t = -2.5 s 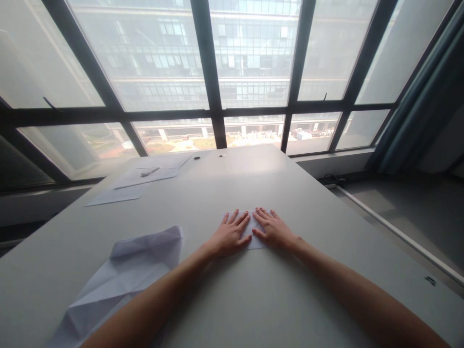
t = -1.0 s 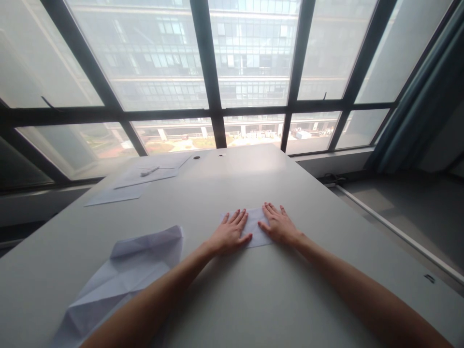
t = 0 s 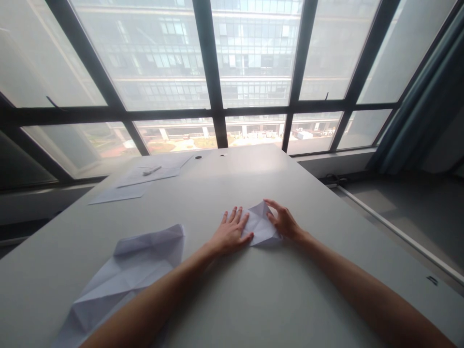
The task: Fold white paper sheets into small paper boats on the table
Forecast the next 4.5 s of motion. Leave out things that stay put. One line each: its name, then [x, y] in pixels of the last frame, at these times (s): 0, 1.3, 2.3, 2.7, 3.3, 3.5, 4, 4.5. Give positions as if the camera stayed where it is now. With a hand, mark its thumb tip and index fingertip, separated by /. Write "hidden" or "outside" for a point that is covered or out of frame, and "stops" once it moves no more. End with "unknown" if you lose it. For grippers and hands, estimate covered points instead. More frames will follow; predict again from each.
right hand: [268, 213]/[263, 200] [257, 227]/[247, 222] [253, 231]/[251, 214] stops

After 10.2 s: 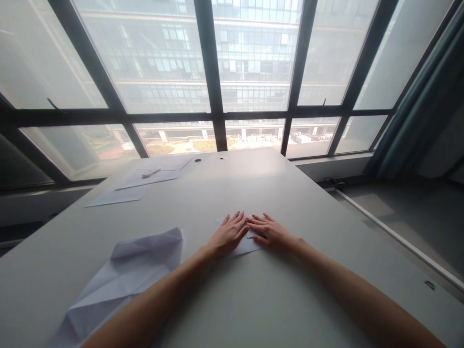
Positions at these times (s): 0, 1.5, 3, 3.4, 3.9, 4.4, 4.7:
small folded white paper: [244, 239] [248, 229] stops
left hand: [249, 229]/[249, 217] [240, 224]/[237, 212] stops
right hand: [253, 239]/[244, 223] [260, 229]/[252, 223] stops

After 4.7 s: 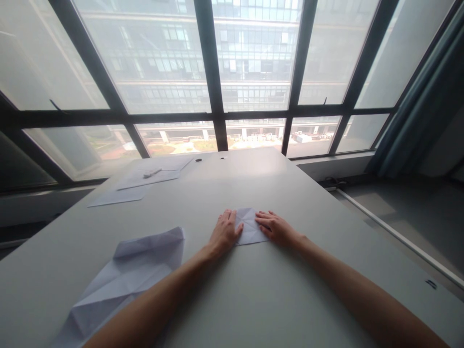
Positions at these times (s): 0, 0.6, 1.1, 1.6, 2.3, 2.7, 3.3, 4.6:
small folded white paper: [249, 227] [251, 227] [255, 228] [256, 228] [254, 234] [255, 233] [259, 224] [257, 224]
left hand: [242, 223]/[238, 212] [245, 224]/[248, 207] [253, 235]/[261, 235] [253, 234]/[261, 234] [246, 225]/[254, 223] [248, 231]/[255, 221] [249, 229]/[251, 219] [246, 226]/[245, 217]

